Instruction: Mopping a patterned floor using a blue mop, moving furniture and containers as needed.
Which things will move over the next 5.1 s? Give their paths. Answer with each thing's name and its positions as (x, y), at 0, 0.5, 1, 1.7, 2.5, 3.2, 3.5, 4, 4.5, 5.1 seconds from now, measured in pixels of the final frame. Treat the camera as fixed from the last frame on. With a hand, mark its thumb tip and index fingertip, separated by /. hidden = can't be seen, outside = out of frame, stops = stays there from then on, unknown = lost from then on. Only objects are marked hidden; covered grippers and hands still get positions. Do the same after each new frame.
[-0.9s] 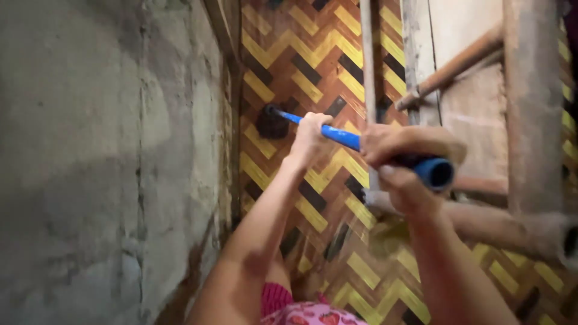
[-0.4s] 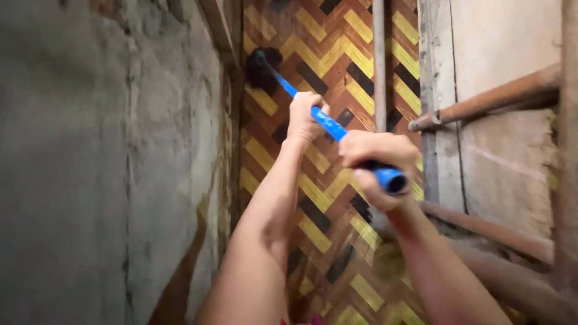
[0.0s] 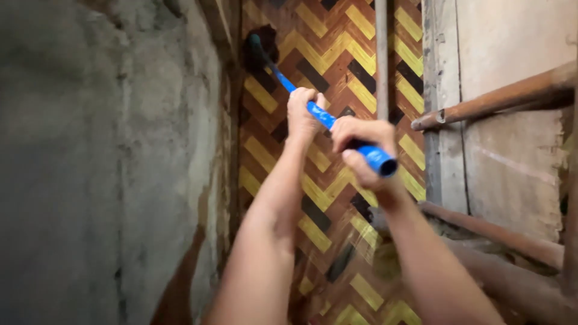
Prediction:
blue-handled mop: (318, 113) (354, 155) (351, 179) (349, 106) (391, 248) (374, 182) (395, 187) (424, 218) (433, 223) (385, 210)
left hand: (321, 96)/(315, 104) (347, 133)/(339, 133) (341, 152)/(333, 159) (347, 97)/(340, 96) (381, 214)/(372, 217) (364, 167)/(361, 165) (382, 174)/(377, 173) (405, 201)/(399, 195) (407, 202)/(410, 198) (371, 189)/(368, 186)
right hand: (348, 155)/(343, 150) (436, 204)/(413, 193) (443, 223)/(426, 214) (413, 150)/(398, 144) outside (409, 233)/(404, 230) (451, 229)/(440, 224) (488, 306)/(478, 294) (516, 299)/(503, 288) (421, 279)/(415, 278)

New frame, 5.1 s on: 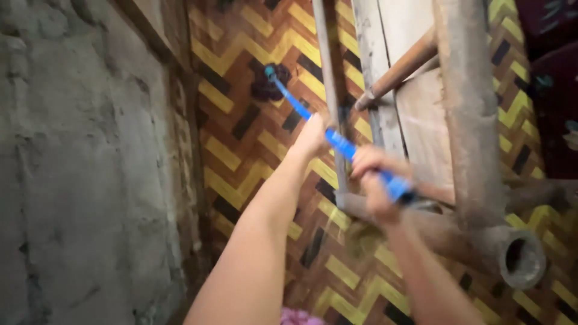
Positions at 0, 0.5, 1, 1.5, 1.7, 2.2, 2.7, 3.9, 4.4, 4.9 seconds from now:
blue-handled mop: (337, 141) (348, 159) (337, 159) (345, 140) (345, 159) (322, 144) (326, 142) (307, 116) (300, 70) (360, 165)
left hand: (331, 138)/(328, 135) (346, 155)/(341, 153) (335, 156)/(328, 156) (341, 139)/(337, 138) (344, 156)/(338, 154) (322, 147)/(315, 146) (326, 141)/(321, 140) (311, 128)/(304, 124) (304, 82)/(299, 79) (357, 164)/(351, 159)
right hand: (363, 173)/(357, 172) (390, 203)/(381, 199) (383, 189)/(372, 187) (395, 166)/(385, 162) (395, 195)/(384, 192) (362, 170)/(354, 169) (361, 175)/(353, 172) (328, 132)/(323, 129) (316, 81)/(312, 79) (396, 207)/(387, 201)

